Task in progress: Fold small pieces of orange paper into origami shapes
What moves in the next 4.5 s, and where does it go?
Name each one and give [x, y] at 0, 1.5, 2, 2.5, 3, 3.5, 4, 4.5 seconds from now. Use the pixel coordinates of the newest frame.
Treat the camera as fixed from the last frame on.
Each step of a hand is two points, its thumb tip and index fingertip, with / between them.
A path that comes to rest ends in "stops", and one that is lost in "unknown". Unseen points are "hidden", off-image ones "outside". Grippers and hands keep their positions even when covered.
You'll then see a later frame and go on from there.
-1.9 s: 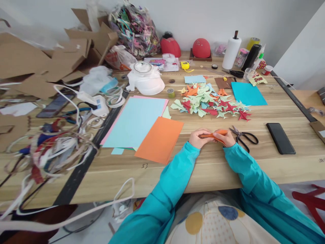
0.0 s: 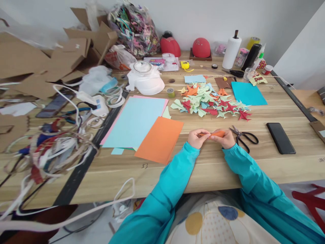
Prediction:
left hand: [212, 135]/[210, 135] [212, 136]/[209, 136] [212, 137]/[208, 137] [212, 135]/[207, 128] [211, 135]/[206, 129] [211, 135]/[207, 130] [214, 136]/[211, 132] [215, 137]/[210, 139]
right hand: [211, 138]/[211, 137] [212, 134]/[212, 135] [215, 131]/[214, 134] [215, 131]/[216, 134] [211, 135]/[212, 134] stops

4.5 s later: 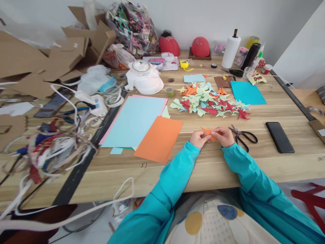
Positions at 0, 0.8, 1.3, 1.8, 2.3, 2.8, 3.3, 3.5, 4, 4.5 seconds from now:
small folded orange paper: [209, 134] [210, 133] [211, 132] [211, 132] [212, 133] [212, 131] [211, 133] [211, 133] [212, 136] [213, 139]
left hand: [214, 136]/[210, 138] [217, 140]/[214, 139] [218, 141]/[214, 139] [211, 132]/[207, 130] [213, 134]/[208, 132] [211, 133]/[206, 131] [213, 136]/[209, 133] [211, 133]/[208, 131] [211, 134]/[209, 133] [210, 135]/[208, 136]

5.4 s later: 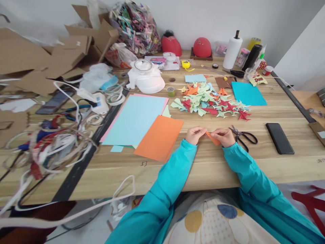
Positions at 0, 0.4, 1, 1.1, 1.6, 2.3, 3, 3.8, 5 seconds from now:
small folded orange paper: [213, 138] [213, 137] [214, 134] [214, 133] [211, 126] [215, 128] [217, 130] stops
left hand: [208, 130]/[207, 134] [207, 128]/[208, 131] [208, 130]/[206, 129] [207, 129]/[205, 129] [201, 125]/[200, 124] [211, 133]/[209, 131] [212, 134]/[210, 131] [212, 135]/[210, 132] [212, 135]/[209, 134]
right hand: [211, 136]/[211, 134] [211, 135]/[211, 134] [211, 135]/[212, 131] [211, 134]/[212, 127] [214, 133]/[216, 120] [213, 134]/[213, 131] stops

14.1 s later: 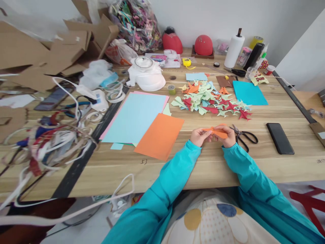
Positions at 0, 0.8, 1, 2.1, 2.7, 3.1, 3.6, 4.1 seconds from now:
small folded orange paper: [216, 133] [214, 131] [214, 135] [213, 144] [214, 144] stops
left hand: [213, 131]/[212, 132] [212, 131]/[209, 133] [213, 135]/[211, 135] [213, 137]/[208, 141] stops
right hand: [215, 133]/[214, 129] [215, 131]/[219, 117] [213, 134]/[218, 118] [210, 144]/[212, 139] [210, 144]/[211, 138] [210, 144]/[211, 140] [210, 142]/[210, 139] [210, 141]/[212, 138]

